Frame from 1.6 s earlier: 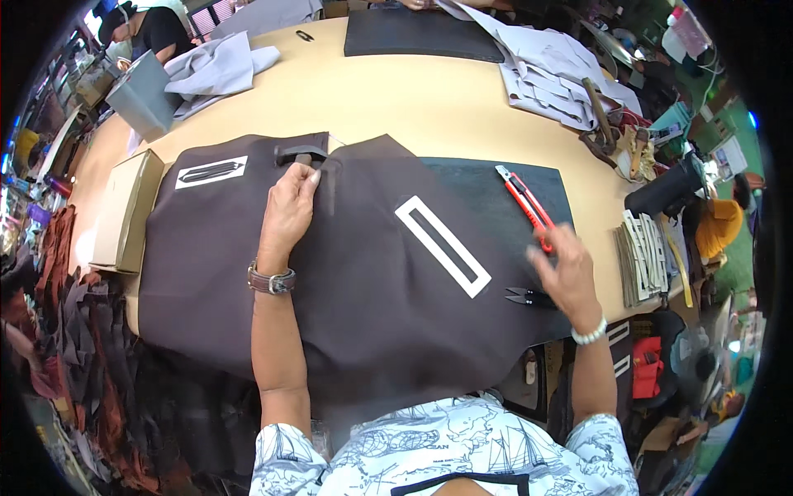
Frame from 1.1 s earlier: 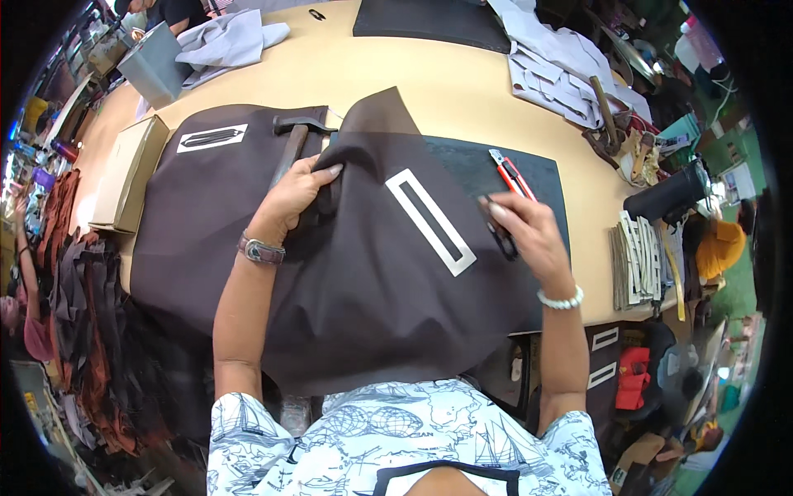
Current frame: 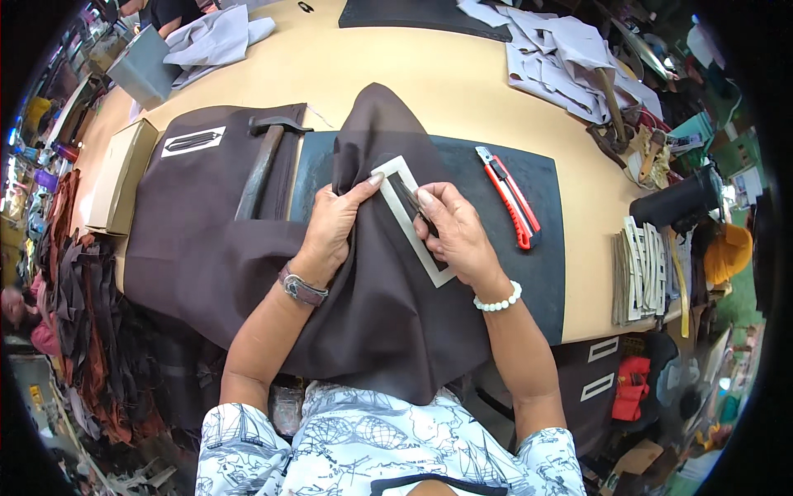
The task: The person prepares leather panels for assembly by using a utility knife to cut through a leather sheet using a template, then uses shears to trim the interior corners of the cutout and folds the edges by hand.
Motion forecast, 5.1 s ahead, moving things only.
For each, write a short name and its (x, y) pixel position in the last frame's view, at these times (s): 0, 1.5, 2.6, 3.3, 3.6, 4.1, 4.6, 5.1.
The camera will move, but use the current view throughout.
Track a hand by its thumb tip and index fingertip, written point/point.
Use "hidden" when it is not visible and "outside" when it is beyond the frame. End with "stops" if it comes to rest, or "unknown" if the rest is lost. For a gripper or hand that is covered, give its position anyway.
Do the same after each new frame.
dark brown leather panel with white slot frame: (365, 267) (380, 267) (353, 285) (362, 274) (376, 286) (382, 288) (372, 288) (380, 273)
black thread snips: (418, 208) (429, 215) (420, 278) (431, 280) (479, 315) (453, 300) (474, 301) (492, 303)
left hand: (381, 178)/(381, 181) (391, 189)/(393, 183) (389, 250)/(395, 252) (398, 252)/(405, 247) (413, 250)/(422, 243) (429, 264)/(440, 257) (435, 252)/(437, 243) (350, 249)/(313, 170)
right hand: (423, 192)/(413, 198) (425, 197)/(429, 198) (434, 273)/(437, 266) (444, 281)/(450, 270) (466, 290)/(469, 268) (459, 273)/(454, 263) (462, 220)/(463, 211) (469, 304)/(471, 289)

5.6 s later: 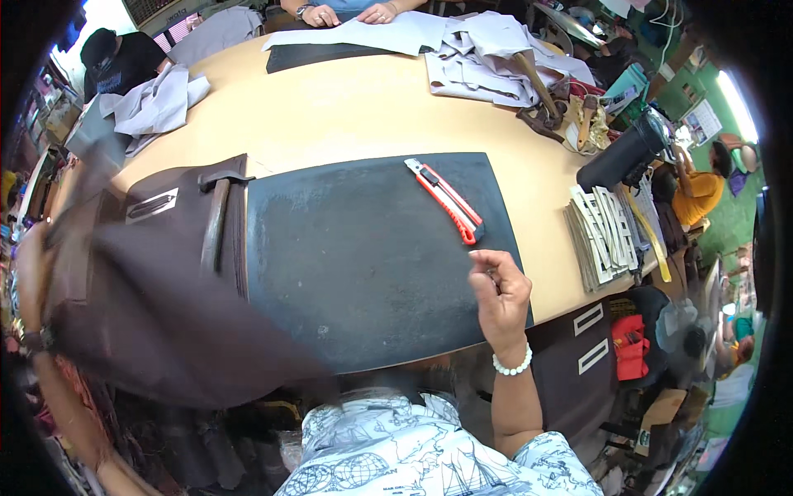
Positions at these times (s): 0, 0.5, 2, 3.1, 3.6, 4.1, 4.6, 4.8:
dark brown leather panel with white slot frame: (167, 310) (265, 278) (281, 304) (284, 304) (291, 291) (289, 300) (283, 301) (284, 307)
black thread snips: (465, 292) (475, 284) (431, 299) (402, 300) (403, 296) (482, 272) (490, 286) (490, 286)
left hand: (61, 246)/(57, 226) (339, 272)/(343, 262) (389, 279)/(388, 266) (372, 280)/(368, 269) (373, 277)/(371, 262) (363, 275)/(360, 258) (365, 286)/(366, 271) (365, 289)/(372, 276)
right hand: (472, 272)/(475, 262) (487, 280)/(466, 265) (427, 283)/(432, 281) (410, 297)/(408, 297) (408, 294)/(410, 293) (467, 273)/(475, 256) (388, 285)/(387, 277) (374, 278)/(377, 269)

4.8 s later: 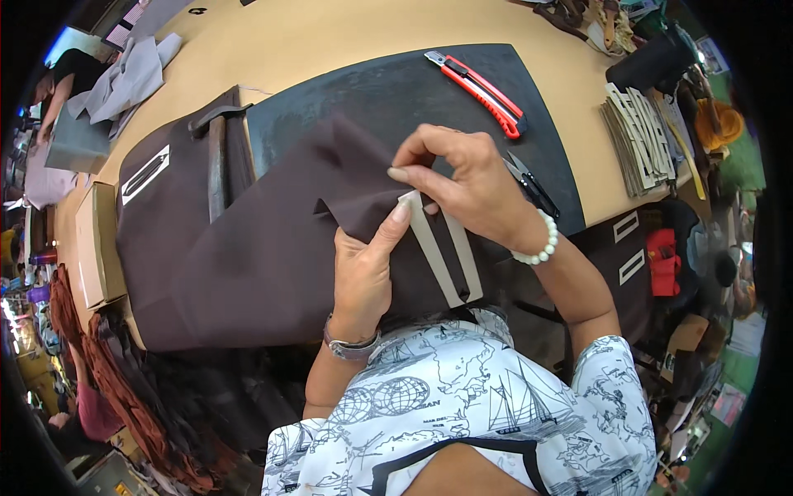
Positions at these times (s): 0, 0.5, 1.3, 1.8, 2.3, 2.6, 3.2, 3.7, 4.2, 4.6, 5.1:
dark brown leather panel with white slot frame: (304, 248) (295, 238) (298, 237) (293, 240) (289, 239) (299, 268) (288, 258) (266, 244) (158, 171) (366, 117) (374, 148)
left hand: (399, 205)/(403, 188) (335, 185)/(343, 166) (411, 227)/(413, 216) (373, 235)/(377, 224) (365, 231)/(361, 221) (334, 236)/(320, 222) (329, 248)/(306, 215) (335, 249)/(300, 233) (268, 126)/(174, 96) (351, 227)/(374, 186) unknown
right hand: (406, 189)/(408, 179) (417, 250)/(419, 196) (439, 228)/(423, 196) (465, 232)/(458, 199) (390, 216)/(389, 156) (401, 216)/(405, 152) (340, 221)/(322, 160) (279, 189)/(282, 153) outside (525, 142)/(543, 112) unknown

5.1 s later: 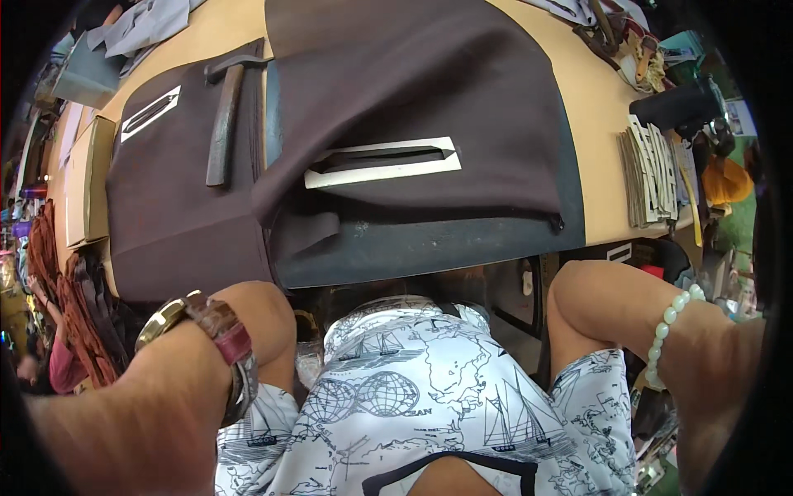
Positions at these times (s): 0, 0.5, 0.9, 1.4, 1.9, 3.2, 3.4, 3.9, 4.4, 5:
dark brown leather panel with white slot frame: (409, 112) (409, 112) (410, 104) (416, 103) (414, 100) (382, 102) (385, 99) (377, 82) (387, 82) (392, 95)

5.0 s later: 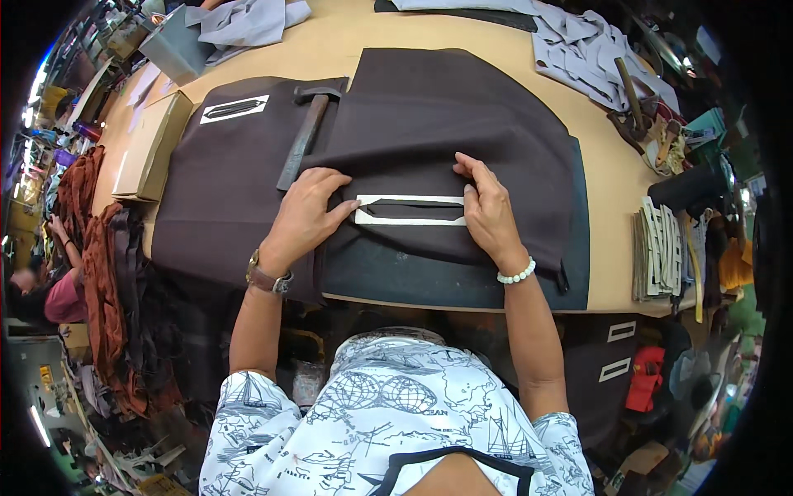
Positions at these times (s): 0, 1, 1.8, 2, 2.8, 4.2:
dark brown leather panel with white slot frame: (446, 155) (414, 161) (176, 381) (212, 398) (162, 319) (248, 192)
left hand: (351, 206)/(344, 177) (221, 214)/(231, 204) (101, 462)/(89, 453) (108, 339)/(116, 325) (45, 284)/(52, 270) (182, 121)/(178, 121)
right hand: (473, 188)/(460, 158) (434, 182)/(442, 156) (180, 472)/(142, 415) (168, 425)/(150, 391) (205, 324)/(208, 313) (327, 82)/(335, 65)

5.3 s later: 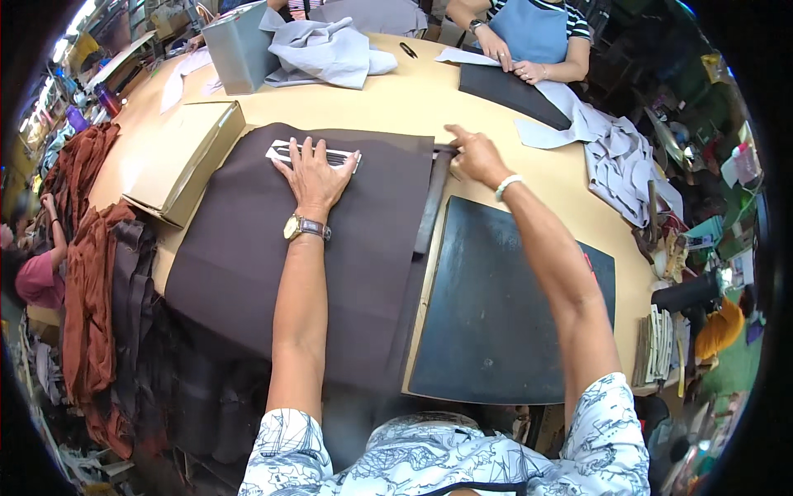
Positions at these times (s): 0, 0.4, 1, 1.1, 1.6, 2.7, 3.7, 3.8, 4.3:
hammer with dark handle: (434, 196) (423, 189) (393, 229) stops
dark brown leather panel with white slot frame: hidden hidden (634, 451) (634, 451) (580, 468) (605, 340) (524, 361) (440, 352) (229, 435)
left hand: (356, 157)/(319, 143) (367, 169)/(323, 147) (324, 149)/(305, 134) (322, 147)/(302, 131) (308, 145)/(304, 127) (519, 343)/(493, 264) (430, 358)/(441, 331) (261, 363)/(265, 339) (65, 407)/(58, 386)
right hand: (463, 153)/(448, 127) (456, 141)/(444, 107) (628, 291)/(647, 278) (645, 361)/(656, 359) (586, 437)/(585, 440) (547, 277)/(532, 272) (534, 367)/(555, 318) (453, 408)/(459, 365) (314, 476)/(315, 461)

